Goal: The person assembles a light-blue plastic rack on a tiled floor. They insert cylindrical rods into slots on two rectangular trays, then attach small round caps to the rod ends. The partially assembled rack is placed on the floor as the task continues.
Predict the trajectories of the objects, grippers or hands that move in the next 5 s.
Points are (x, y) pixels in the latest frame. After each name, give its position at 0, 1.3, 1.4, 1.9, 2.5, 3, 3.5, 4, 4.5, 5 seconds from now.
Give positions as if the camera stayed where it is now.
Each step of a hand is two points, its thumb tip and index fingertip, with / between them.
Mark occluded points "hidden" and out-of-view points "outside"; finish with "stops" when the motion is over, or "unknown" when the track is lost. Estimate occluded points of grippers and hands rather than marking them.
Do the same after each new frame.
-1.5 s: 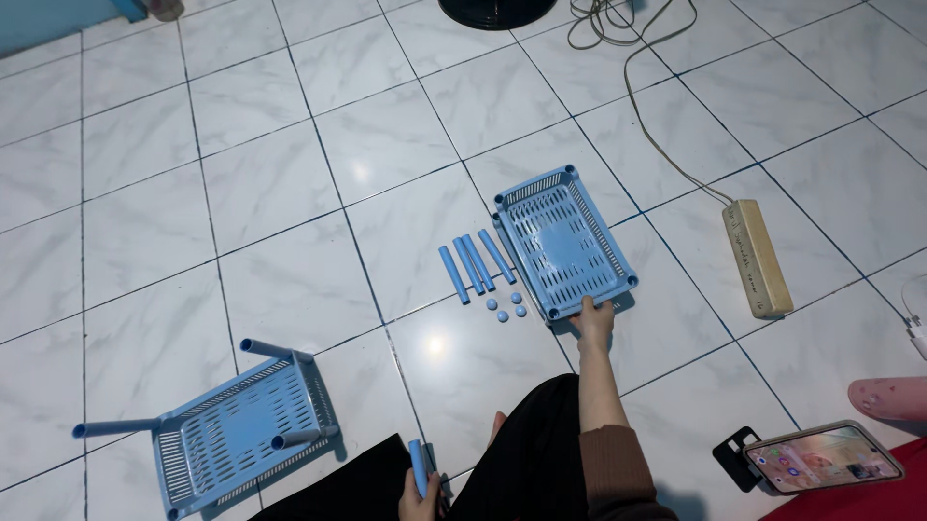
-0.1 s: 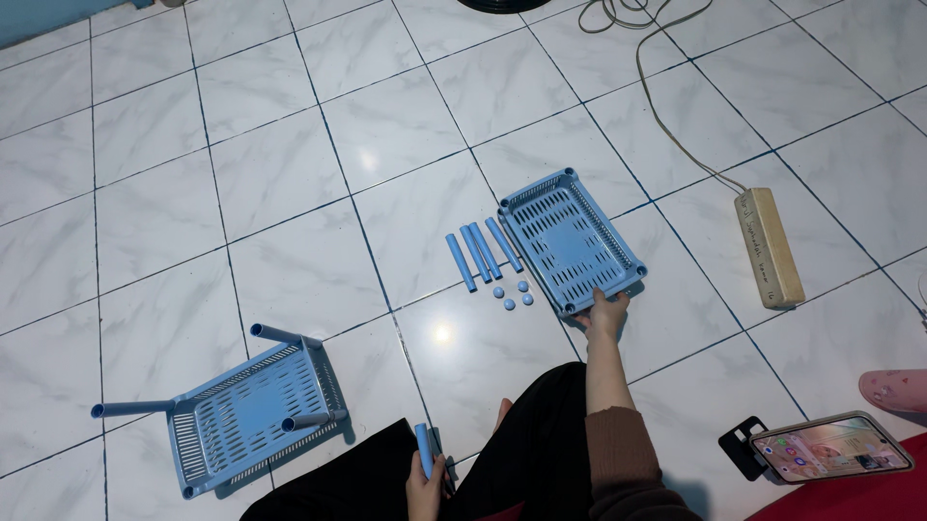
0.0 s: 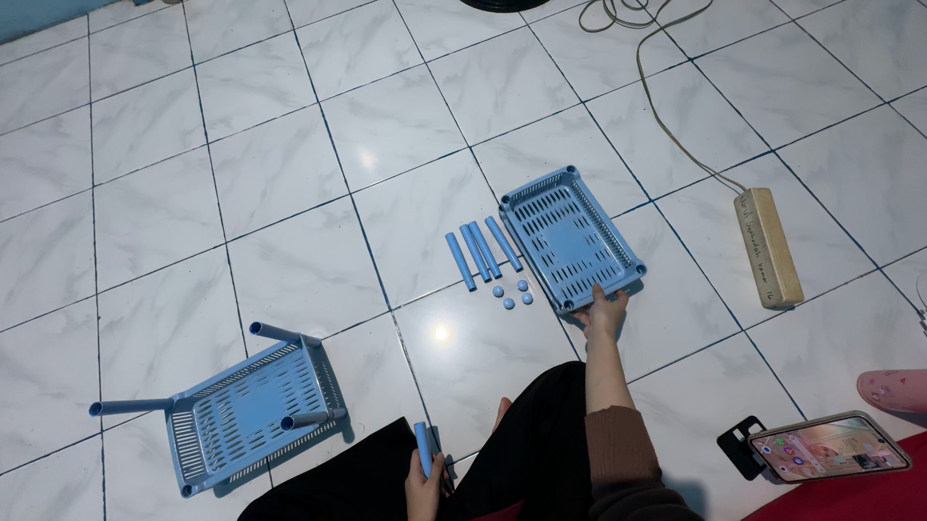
blue plastic rod: (424, 449) (425, 449) (426, 449) (426, 407) (438, 274) (457, 265) (462, 250) (462, 251) (471, 261) (471, 261)
left hand: (442, 450)/(438, 456) (442, 452)/(440, 457) (442, 452)/(440, 458) (434, 412)/(440, 408) (446, 279)/(422, 272) (460, 267)/(437, 255) (470, 253)/(450, 241) (463, 249)/(447, 241) (454, 251)/(444, 247) (446, 327)/(442, 323)
right hand: (594, 287)/(610, 286) (577, 278)/(583, 286) (575, 279)/(582, 287) (606, 280)/(630, 292) (580, 260)/(591, 256) (582, 260)/(589, 256) (582, 258)/(587, 256) (582, 258)/(587, 254) (582, 256)/(587, 254) (573, 256)/(583, 254)

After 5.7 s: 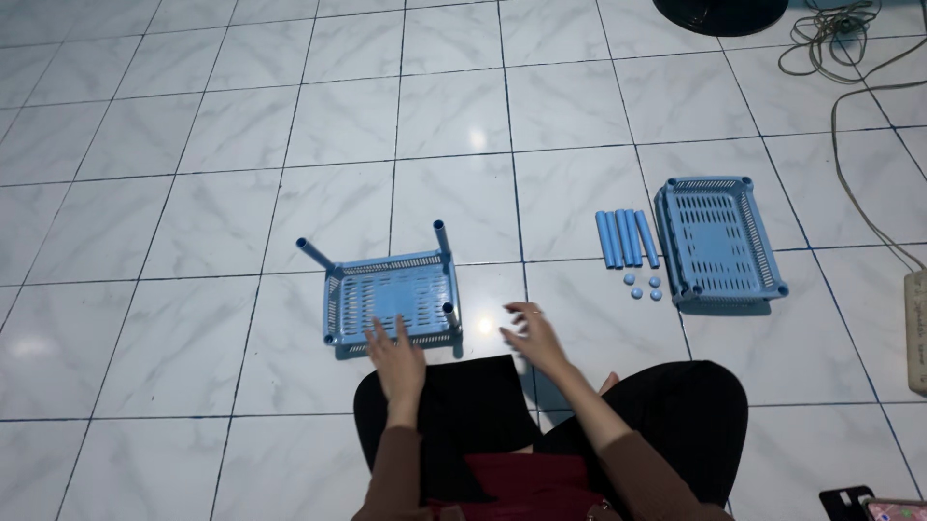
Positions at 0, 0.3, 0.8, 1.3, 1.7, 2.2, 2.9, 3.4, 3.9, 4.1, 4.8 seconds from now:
blue slotted tray with short feet: (391, 300) (392, 305) (487, 300) (501, 299) (500, 298) (498, 299) (498, 299) (500, 298) (500, 296) (492, 298) (483, 274)
blue plastic rod: (452, 318) (452, 318) (565, 319) (579, 322) (574, 321) (576, 322) (576, 322) (579, 321) (585, 300) (576, 305) (546, 324)
blue plastic rod: (442, 239) (442, 239) (550, 238) (566, 238) (565, 237) (565, 237) (565, 237) (568, 239) (576, 235) (589, 266) (536, 340)
blue plastic rod: (316, 255) (316, 255) (418, 249) (433, 246) (431, 245) (430, 243) (430, 243) (433, 243) (442, 220) (473, 208) (511, 235)
left hand: (414, 342)/(397, 314) (408, 342)/(404, 326) (514, 341)/(514, 322) (506, 341)/(515, 324) (515, 339)/(512, 327) (458, 357)/(448, 329) (474, 345)/(470, 315) (483, 337)/(508, 315) (480, 324)/(491, 314) (471, 296)/(481, 286) (498, 349)/(490, 330)
right hand: (503, 332)/(508, 312) (446, 332)/(451, 309) (564, 324)/(570, 306) (576, 327)/(581, 310) (572, 334)/(585, 313) (569, 330)/(595, 306) (600, 340)/(608, 318) (564, 308)/(571, 310) (574, 291)/(576, 295) (592, 270)/(587, 276) (579, 318)/(578, 307)

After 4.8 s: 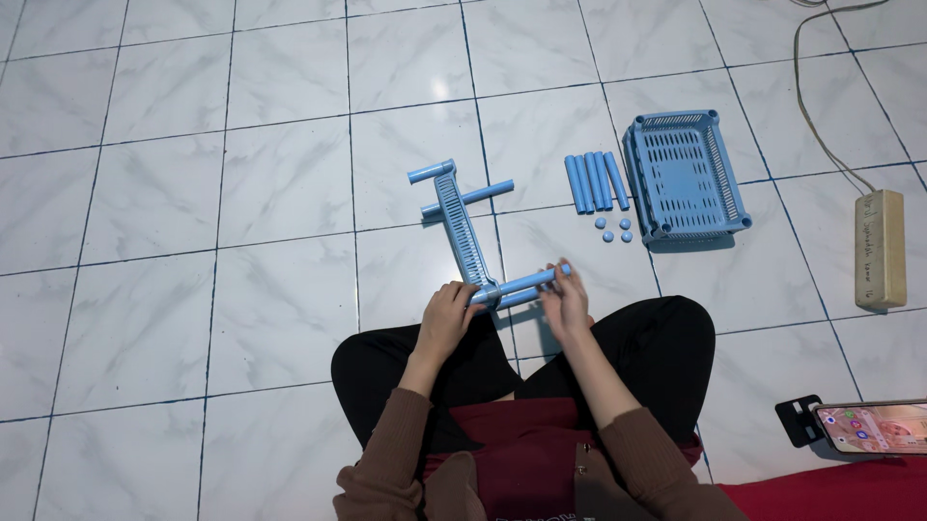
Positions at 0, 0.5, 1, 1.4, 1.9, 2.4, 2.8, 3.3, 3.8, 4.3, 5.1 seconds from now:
blue slotted tray with short feet: (462, 234) (459, 226) (457, 226) (448, 226) (446, 226) (442, 229) (442, 228) (445, 225) (445, 223) (441, 224) (439, 233)
blue plastic rod: (529, 281) (510, 287) (506, 291) (528, 282) (537, 271) (571, 254) (583, 237) (569, 179) (568, 180) (571, 193) (571, 193)
blue plastic rod: (520, 297) (510, 305) (501, 307) (502, 301) (501, 301) (501, 298) (504, 288) (504, 276) (504, 274) (504, 279) (503, 296)
blue plastic rod: (488, 191) (495, 195) (497, 195) (488, 193) (485, 192) (477, 190) (473, 185) (473, 177) (471, 176) (467, 180) (468, 193)
left hand: (483, 308)/(474, 290) (484, 305)/(466, 278) (486, 302)/(475, 278) (474, 298)/(463, 275) (473, 298)/(462, 275) (472, 297)/(459, 273) (474, 294)/(462, 273) (478, 297)/(465, 277) (478, 296)/(465, 278) (477, 291)/(463, 274) (470, 297)/(461, 265)
right hand: (561, 272)/(559, 261) (520, 296)/(523, 277) (508, 299)/(523, 291) (537, 287)/(547, 296) (543, 278)/(548, 287) (583, 257)/(597, 240) (587, 198)/(598, 190) (562, 179)/(572, 170) (559, 185)/(579, 170) (570, 291)/(588, 290) (525, 371)/(530, 364)

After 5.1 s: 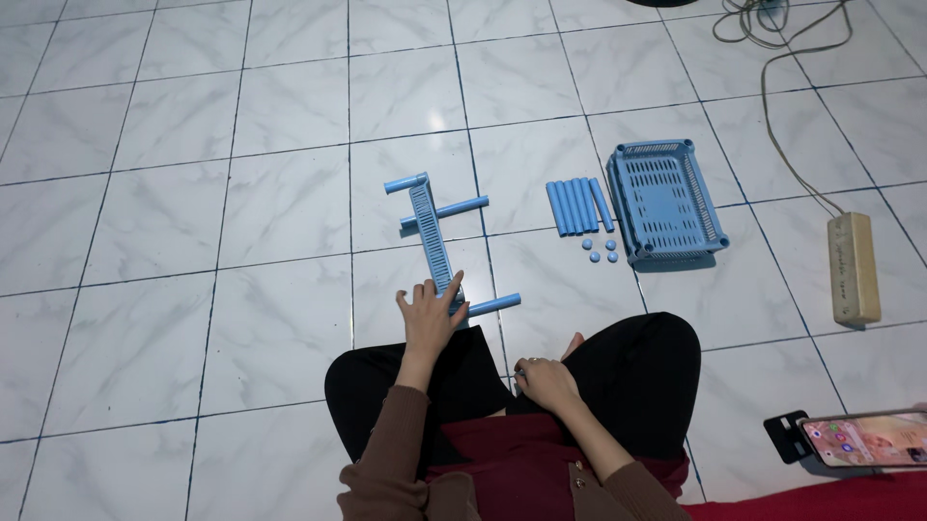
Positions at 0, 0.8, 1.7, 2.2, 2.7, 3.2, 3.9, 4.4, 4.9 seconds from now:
blue slotted tray with short feet: (435, 243) (441, 240) (452, 254) (454, 253) (453, 262) (456, 256) (458, 251) (452, 249) (452, 245)
blue plastic rod: (495, 304) (501, 299) (505, 323) (510, 322) (515, 307) (515, 272) stops
blue plastic rod: (462, 207) (469, 199) (483, 219) (482, 226) (493, 266) (510, 313) stops
left hand: (464, 304)/(455, 273) (443, 331)/(433, 306) (436, 337)/(440, 326) (439, 341)/(438, 330) (440, 330)/(433, 320) (434, 295)/(429, 287) (438, 293)/(431, 288) (448, 301)/(423, 278) (487, 295)/(450, 267)
right hand: (517, 377)/(522, 371) (525, 327)/(541, 299) (525, 332)/(526, 313) (526, 326)/(529, 314) (549, 305)/(542, 295) (555, 265)/(547, 261) (556, 267)/(549, 264) (555, 283)/(558, 267) (523, 275)/(543, 243)

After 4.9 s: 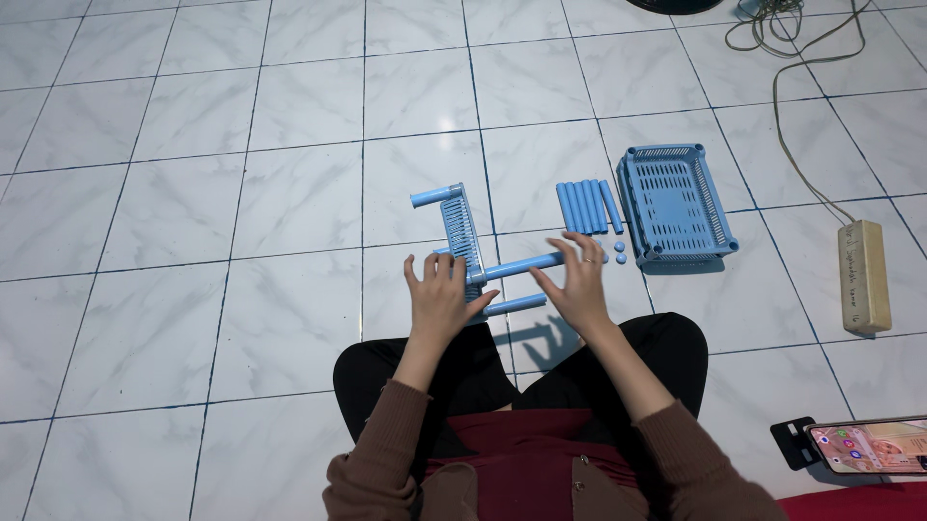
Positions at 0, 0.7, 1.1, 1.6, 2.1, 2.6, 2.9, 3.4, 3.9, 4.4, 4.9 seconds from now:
blue slotted tray with short feet: (461, 242) (464, 244) (461, 243) (461, 244) (461, 243) (458, 243) (458, 244) (456, 253) (459, 265) stops
blue plastic rod: (524, 265) (515, 272) (514, 270) (524, 265) (562, 237) (605, 249) (608, 252) (575, 236) (552, 194) (554, 201) (560, 212)
left hand: (494, 292)/(458, 263) (487, 295)/(468, 248) (486, 292)/(468, 246) (484, 288)/(467, 247) (485, 289)/(465, 248) (483, 294)/(463, 249) (482, 295)/(463, 250) (481, 297)/(458, 256) (482, 298)/(458, 263) stops
right hand: (530, 273)/(551, 241) (518, 283)/(529, 286) (520, 286)/(518, 269) (530, 276)/(535, 276) (571, 255)/(566, 243) (614, 239)/(624, 234) (617, 235)/(613, 232) (574, 212)/(583, 207) (549, 202)/(559, 191) (548, 207)/(560, 193) (543, 254)/(545, 248)

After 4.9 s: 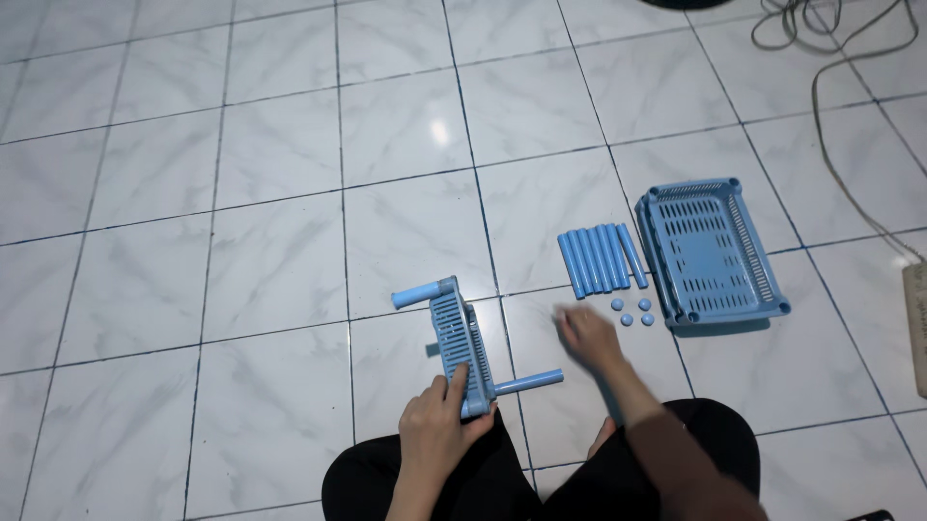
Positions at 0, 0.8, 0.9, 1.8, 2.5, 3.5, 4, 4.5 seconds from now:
blue slotted tray with short feet: (461, 347) (472, 330) (472, 330) (472, 330) (474, 313) (470, 326) (470, 316) (468, 317)
blue plastic rod: (529, 381) (529, 381) (529, 381) (536, 375) (539, 374) (545, 363) (546, 357) (535, 385)
left hand: (492, 408)/(460, 366) (420, 410)/(392, 397) (447, 422)/(430, 413) (467, 401)/(456, 378) (465, 401)/(461, 392) (454, 407)/(447, 391) (438, 414)/(438, 407) (514, 413)/(501, 366)
right hand: (559, 317)/(561, 309) (548, 461)/(549, 446) (544, 461)/(544, 445) (553, 386)/(560, 356) (561, 372)/(563, 359) (575, 381)/(593, 351) (597, 375)/(604, 353) (546, 397)/(553, 363)

